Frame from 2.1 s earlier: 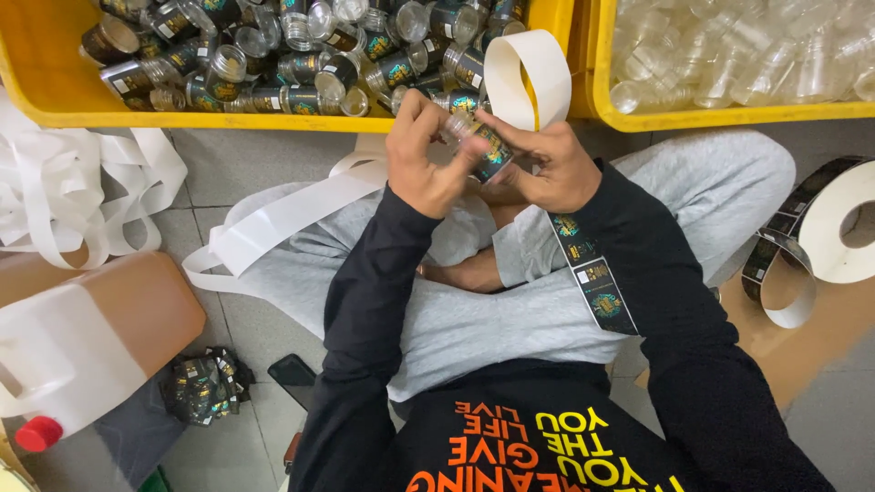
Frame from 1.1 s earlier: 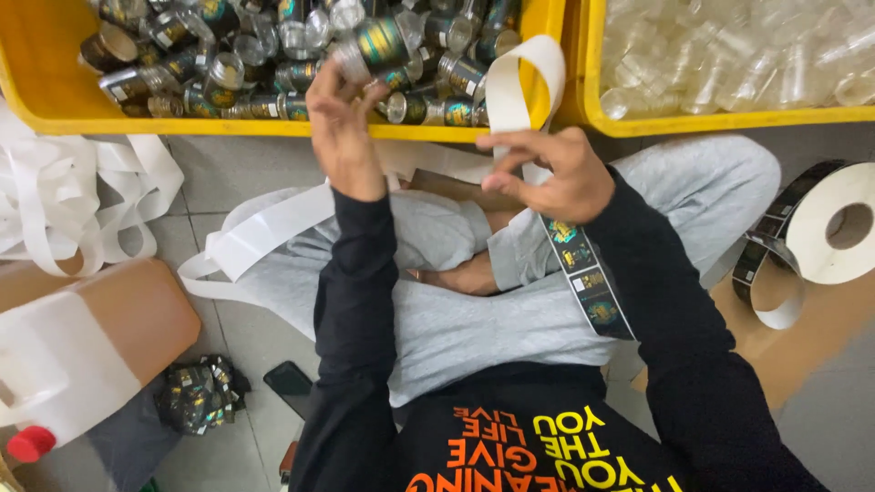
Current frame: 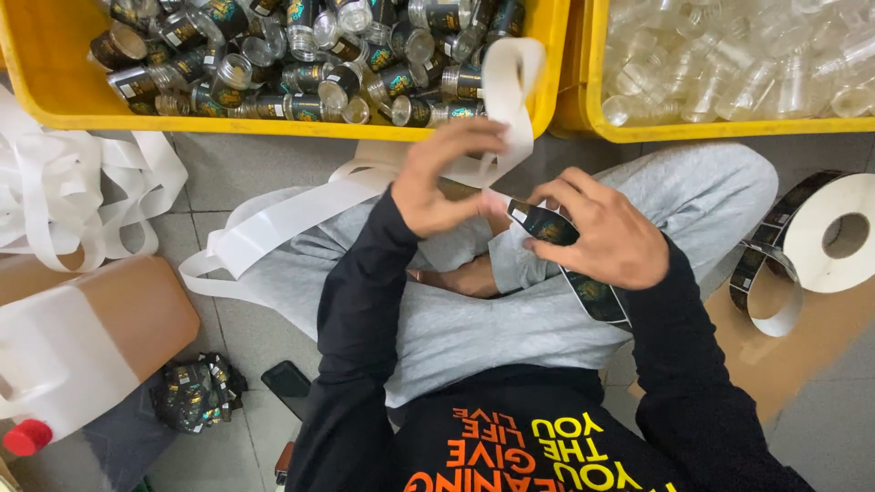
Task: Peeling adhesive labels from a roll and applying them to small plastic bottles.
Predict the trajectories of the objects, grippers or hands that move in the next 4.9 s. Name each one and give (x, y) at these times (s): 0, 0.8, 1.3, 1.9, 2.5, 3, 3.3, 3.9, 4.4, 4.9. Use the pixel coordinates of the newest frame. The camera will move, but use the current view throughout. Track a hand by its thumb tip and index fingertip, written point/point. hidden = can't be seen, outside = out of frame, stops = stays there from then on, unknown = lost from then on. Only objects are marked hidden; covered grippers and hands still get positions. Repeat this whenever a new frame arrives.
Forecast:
strip of black labels on white backing: (536, 221) (501, 208) (495, 205) (525, 191) (494, 163) (493, 160) (493, 159) (484, 135) (510, 149) (516, 148)
left hand: (506, 210)/(507, 149) (476, 169)/(478, 174) (441, 170)/(443, 163) (469, 187)/(455, 184) (448, 131)/(459, 136) (414, 131)/(445, 127) (406, 139)/(445, 122) (466, 176)/(449, 121) (523, 195)/(513, 173) (516, 203)/(510, 194)
right hand: (536, 245)/(533, 201) (529, 235)/(522, 200) (573, 246)/(557, 227) (627, 193)/(621, 172) (524, 172)/(524, 180) (531, 173)/(525, 176) (532, 174)/(524, 174) (536, 178)/(527, 148) (525, 194)/(518, 183) (522, 205)/(517, 200)

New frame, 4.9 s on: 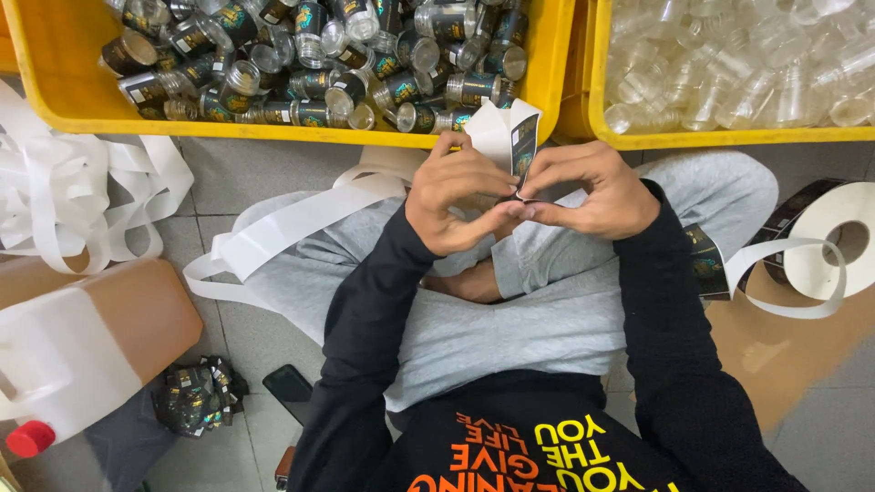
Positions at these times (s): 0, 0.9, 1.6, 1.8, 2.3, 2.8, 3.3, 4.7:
left hand: (520, 207)/(514, 198) (523, 233)/(513, 199) (517, 220)/(507, 193) (517, 205)/(506, 196) (507, 212)/(503, 204) (506, 216)/(504, 208) (508, 215)/(503, 208) (497, 199)/(499, 190)
right hand: (525, 209)/(521, 204) (525, 214)/(520, 209) (520, 210)/(514, 201) (511, 209)/(509, 205) (513, 218)/(506, 212) (510, 221)/(505, 216) (507, 219)/(507, 217) (502, 208)/(502, 202)

